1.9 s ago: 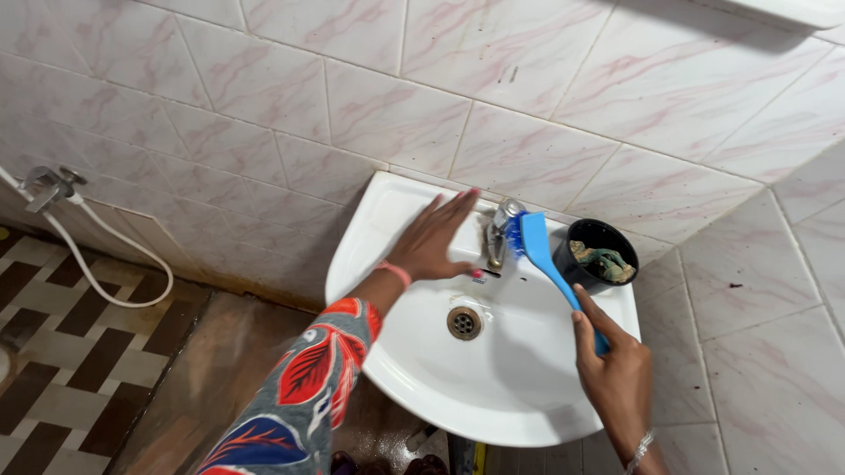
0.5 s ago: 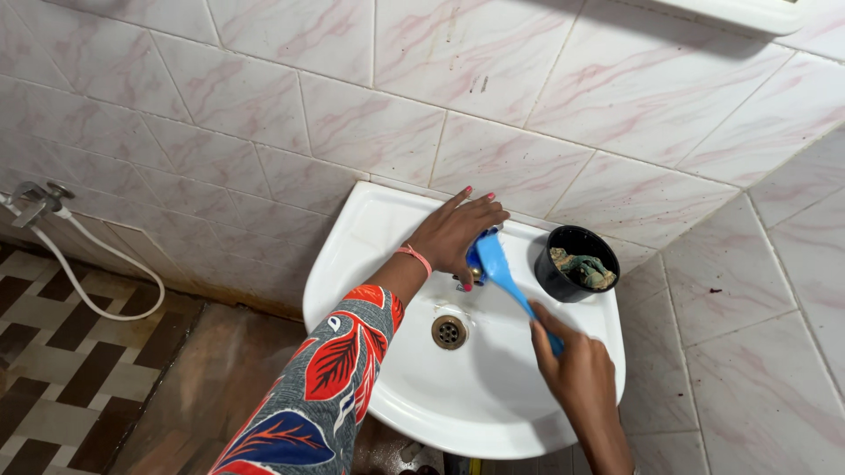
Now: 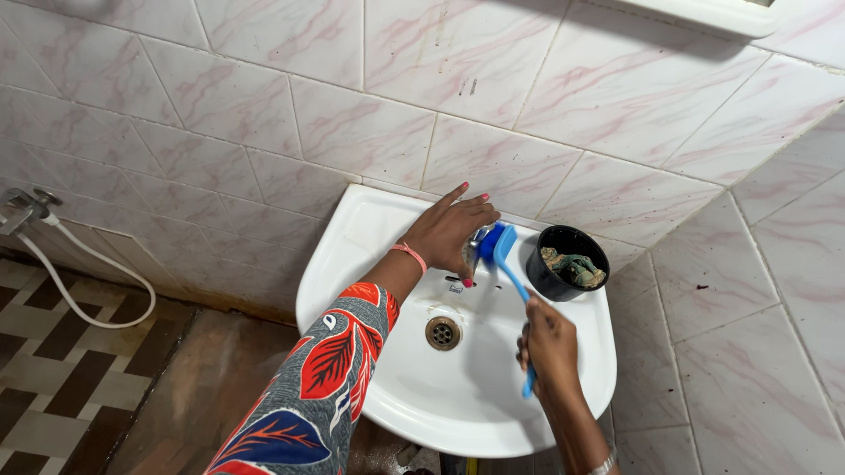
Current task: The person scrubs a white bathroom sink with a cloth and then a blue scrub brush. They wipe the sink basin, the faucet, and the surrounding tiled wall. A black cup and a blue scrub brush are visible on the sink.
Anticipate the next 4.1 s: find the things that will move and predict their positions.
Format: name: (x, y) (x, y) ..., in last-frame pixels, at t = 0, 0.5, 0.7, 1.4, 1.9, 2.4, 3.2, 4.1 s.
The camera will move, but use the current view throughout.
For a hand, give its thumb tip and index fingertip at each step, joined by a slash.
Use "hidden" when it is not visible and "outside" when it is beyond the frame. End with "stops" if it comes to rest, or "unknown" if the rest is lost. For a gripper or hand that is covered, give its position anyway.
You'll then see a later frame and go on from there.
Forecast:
blue scrub brush: (518, 286) (515, 278) (514, 285) (509, 292) (498, 302) (479, 269) (525, 295) (522, 276)
left hand: (466, 286)/(497, 217) (468, 284)/(500, 215) (468, 282)/(500, 214) (467, 278)/(497, 212) (451, 276)/(505, 213) (447, 277)/(504, 213) (468, 284)/(504, 210) (465, 270)/(497, 210)
right hand: (531, 298)/(522, 293) (520, 290)/(519, 280) (517, 301)/(519, 286) (516, 314)/(516, 296) (511, 340)/(515, 312) (493, 303)/(491, 271) (541, 324)/(542, 306) (523, 287)/(524, 274)

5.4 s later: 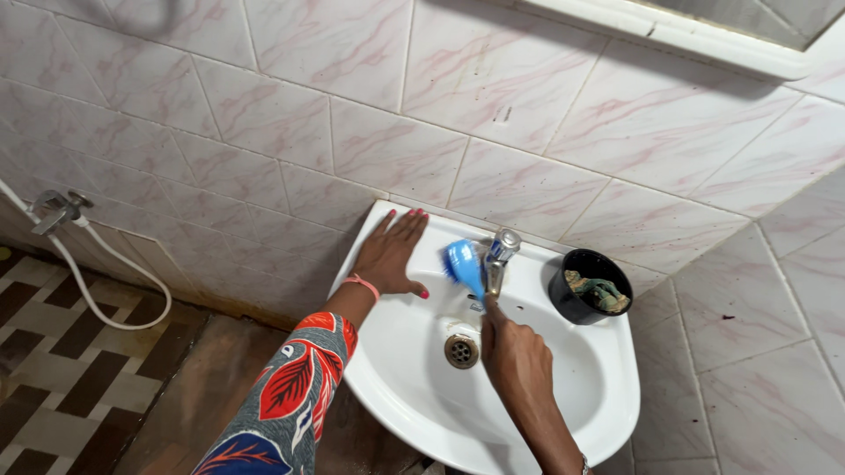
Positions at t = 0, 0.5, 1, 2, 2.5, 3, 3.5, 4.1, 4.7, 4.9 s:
blue scrub brush: (479, 292) (469, 265) (419, 251) (435, 256) (472, 264) (454, 261) (410, 246) (407, 242) (405, 246) (452, 259)
left hand: (424, 298)/(423, 216) (409, 288)/(394, 214) (413, 286)/(388, 208) (410, 289)/(383, 200) (409, 287)/(382, 194) (410, 288)/(380, 197) (412, 284)/(379, 195) (413, 278)/(375, 194) (415, 279)/(376, 194) (411, 290)/(381, 201)
right hand: (487, 319)/(489, 294) (469, 295)/(471, 264) (426, 286)/(432, 256) (434, 279)/(437, 263) (469, 287)/(478, 267) (455, 280)/(460, 264) (413, 265)/(420, 246) (408, 262)/(415, 245) (406, 266)/(412, 247) (458, 280)/(463, 261)

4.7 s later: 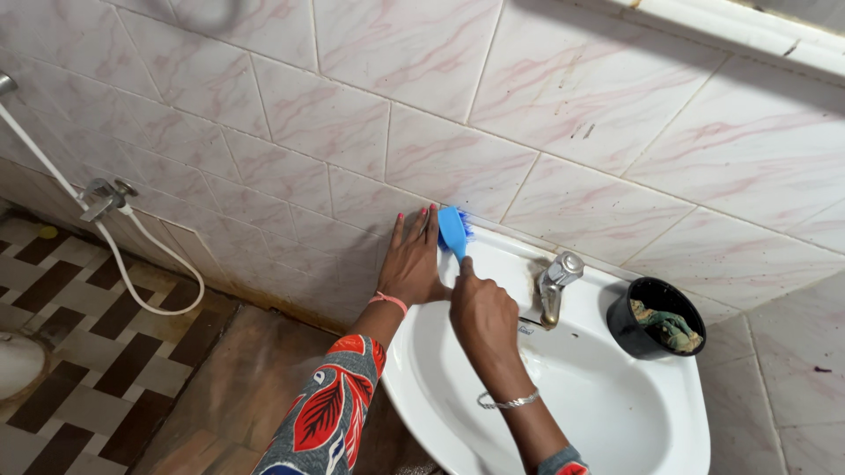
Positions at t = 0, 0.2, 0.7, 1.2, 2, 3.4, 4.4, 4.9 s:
blue scrub brush: (462, 259) (513, 275) (495, 292) (492, 299) (526, 325) (480, 266) (475, 267) (473, 261)
right hand: (463, 281)/(470, 259) (520, 300)/(524, 278) (509, 326)/(509, 299) (510, 340)/(508, 304) (538, 372)/(538, 333) (496, 283)/(488, 262) (489, 287)/(483, 266) (487, 284)/(483, 263)

